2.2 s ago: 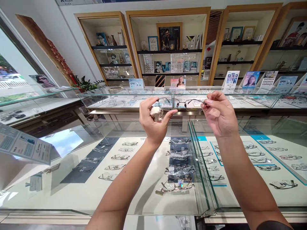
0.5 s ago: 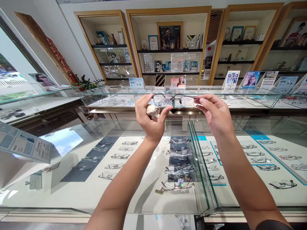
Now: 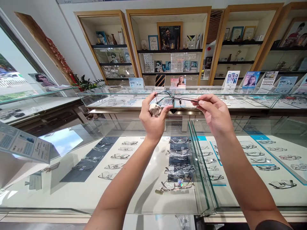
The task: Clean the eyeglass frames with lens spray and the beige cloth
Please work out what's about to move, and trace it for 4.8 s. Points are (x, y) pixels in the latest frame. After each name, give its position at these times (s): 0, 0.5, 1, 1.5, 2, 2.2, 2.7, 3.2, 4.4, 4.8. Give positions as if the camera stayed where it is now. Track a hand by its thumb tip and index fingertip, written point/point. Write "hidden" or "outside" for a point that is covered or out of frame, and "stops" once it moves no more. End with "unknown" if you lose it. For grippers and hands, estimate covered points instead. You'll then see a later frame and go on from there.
black-framed eyeglasses: (174, 100) (182, 108) (186, 112) (187, 111) (181, 107) (180, 110) (181, 140) (184, 156) (184, 167) (183, 169)
beige cleaning cloth: (155, 109) (169, 113) (168, 112) (168, 111) (170, 117) (169, 119) (170, 128) (176, 145) (179, 157) (180, 158)
left hand: (171, 106)/(157, 93) (185, 116)/(176, 99) (188, 118)/(177, 99) (185, 113)/(173, 97) (187, 114)/(182, 116) (184, 113)/(179, 115) (176, 136)/(176, 137) (180, 152)/(178, 152) (175, 159)/(179, 160) (176, 158)/(178, 159)
right hand: (199, 102)/(200, 100) (191, 110)/(191, 113) (190, 112)/(191, 115) (189, 112)/(190, 113) (184, 114)/(180, 115) (182, 116)/(177, 116) (201, 122)/(202, 129) (196, 143)/(193, 135) (204, 133)/(210, 143) (203, 134)/(209, 145)

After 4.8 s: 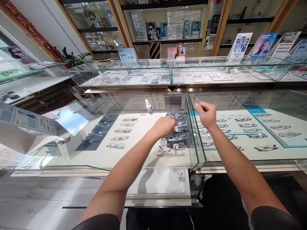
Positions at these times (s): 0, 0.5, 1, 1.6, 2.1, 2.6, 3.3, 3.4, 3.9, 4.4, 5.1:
beige cleaning cloth: (175, 128) (174, 121) (170, 114) (167, 118) (163, 110) (162, 110) (162, 111) (161, 110) (146, 102) (151, 105) (160, 108)
thin silver eyeglasses with tag: (181, 127) (179, 127) (178, 115) (177, 105) (175, 106) (172, 104) (173, 105) (175, 106) (163, 110) (168, 110) (172, 107)
left hand: (171, 129)/(173, 129) (173, 123)/(174, 123) (174, 115)/(175, 116) (177, 107)/(177, 109) (173, 107)/(172, 109) (173, 108)/(172, 109) (175, 109)/(173, 110) (174, 108)/(172, 109) (156, 97)/(155, 100) (163, 100)/(162, 102) (171, 105)/(171, 104)
right hand: (196, 104)/(202, 114) (194, 104)/(201, 115) (196, 104)/(200, 116) (179, 114)/(180, 114) (191, 105)/(191, 108) (200, 82)/(199, 85) (177, 101)/(177, 105) (179, 101)/(180, 105) (183, 105)/(188, 110) (180, 107)/(182, 111) (176, 111)/(174, 107)

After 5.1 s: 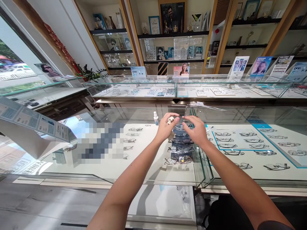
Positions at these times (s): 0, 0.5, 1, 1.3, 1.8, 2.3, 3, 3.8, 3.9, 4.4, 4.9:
beige cleaning cloth: (170, 121) hidden hidden hidden (150, 136) (150, 136) (150, 136) (150, 136) (150, 136) (150, 136) (153, 132)
thin silver eyeglasses with tag: (181, 120) (188, 118) (190, 117) (189, 116) (186, 119) (181, 121) (184, 118) (186, 116) stops
small white lens spray bottle: (156, 118) (156, 118) (156, 116) (163, 114) (160, 120) (170, 123) (173, 125) (145, 113) (142, 114) (145, 118) (145, 118)
left hand: (178, 117)/(179, 117) (161, 127)/(155, 127) (160, 118)/(159, 117) (169, 114)/(168, 112) (154, 106)/(165, 122) (173, 116)/(173, 127) (180, 123)/(173, 133) (150, 111)/(150, 113) (148, 115)/(147, 114) (150, 121)/(147, 117) (155, 115)/(154, 111)
right hand: (183, 123)/(182, 119) (187, 121)/(184, 119) (189, 120)/(185, 118) (188, 120)/(185, 119) (187, 122)/(184, 122) (182, 128)/(180, 129) (184, 121)/(181, 121) (187, 120)/(183, 119) stops

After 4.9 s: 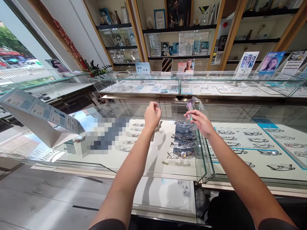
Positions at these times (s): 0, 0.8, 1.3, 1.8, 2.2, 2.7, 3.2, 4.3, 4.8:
beige cleaning cloth: (156, 127) (163, 115) (172, 110) (182, 113) (181, 112) (183, 114) (189, 103) (198, 84) (191, 77)
thin silver eyeglasses with tag: (191, 111) (190, 111) (186, 112) (186, 117) (186, 117) (185, 116) (187, 108) (196, 96) (191, 97)
left hand: (158, 110)/(158, 106) (163, 105)/(162, 109) (168, 105)/(168, 107) (177, 109)/(176, 112) (179, 110)/(175, 114) (182, 114)/(183, 117) (188, 107)/(188, 106) (196, 92)/(193, 96) (190, 83)/(188, 87)
right hand: (191, 115)/(187, 114) (190, 117)/(187, 116) (189, 119)/(186, 120) (186, 122)/(183, 123) (185, 122)/(181, 124) (185, 121)/(183, 128) (188, 113)/(186, 120) (202, 83)/(202, 86) (192, 90)/(194, 96)

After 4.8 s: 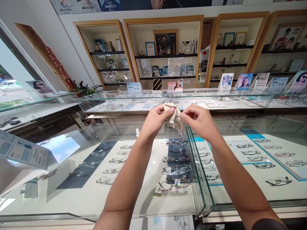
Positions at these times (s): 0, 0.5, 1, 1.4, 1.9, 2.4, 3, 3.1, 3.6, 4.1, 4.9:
beige cleaning cloth: (173, 114) (173, 108) (176, 108) (178, 107) (178, 105) (177, 110) (176, 111) (181, 117) (182, 119) stops
thin silver eyeglasses with tag: (179, 120) (178, 115) (177, 116) (177, 117) (178, 115) (177, 117) (188, 108) (186, 103) (184, 102) (183, 101) (184, 100)
left hand: (178, 109)/(176, 110) (178, 109)/(178, 107) (181, 110)/(177, 108) (173, 101)/(177, 105) (181, 107)/(180, 104) (173, 102)/(175, 110) (174, 106)/(178, 110) (179, 110)/(184, 118) (187, 109)/(189, 116) (190, 111)/(183, 120) (187, 109)/(187, 113)
right hand: (180, 114)/(183, 120) (176, 118)/(179, 121) (176, 117)/(174, 119) (175, 118)/(175, 121) (178, 116)/(177, 120) (175, 122)/(174, 125) (190, 104)/(187, 108) (188, 105)/(186, 109) (185, 104)/(184, 108) stops

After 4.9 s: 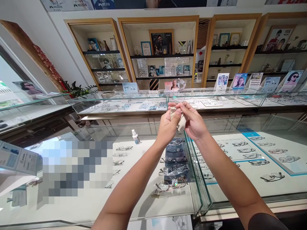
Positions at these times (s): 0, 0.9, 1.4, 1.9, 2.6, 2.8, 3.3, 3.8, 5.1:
beige cleaning cloth: (179, 119) (180, 120) (168, 111) (158, 111) (160, 109) (162, 113) (165, 116) (167, 117) (151, 111)
thin silver eyeglasses with tag: (179, 100) (181, 100) (193, 97) (186, 110) (178, 108) (179, 110) (179, 112) (180, 112) (172, 102)
left hand: (182, 109)/(183, 113) (181, 110)/(179, 118) (155, 97)/(161, 102) (152, 99)/(147, 102) (169, 110)/(167, 96) (176, 116)/(172, 101) (180, 118)/(172, 102) (178, 117)/(176, 101) (169, 110)/(156, 90)
right hand: (180, 104)/(179, 109) (181, 104)/(179, 108) (199, 94)/(195, 98) (186, 102)/(186, 109) (187, 110)/(190, 117) (187, 111)/(189, 117) (187, 111)/(188, 118) (186, 111)/(187, 118) (185, 108)/(190, 91)

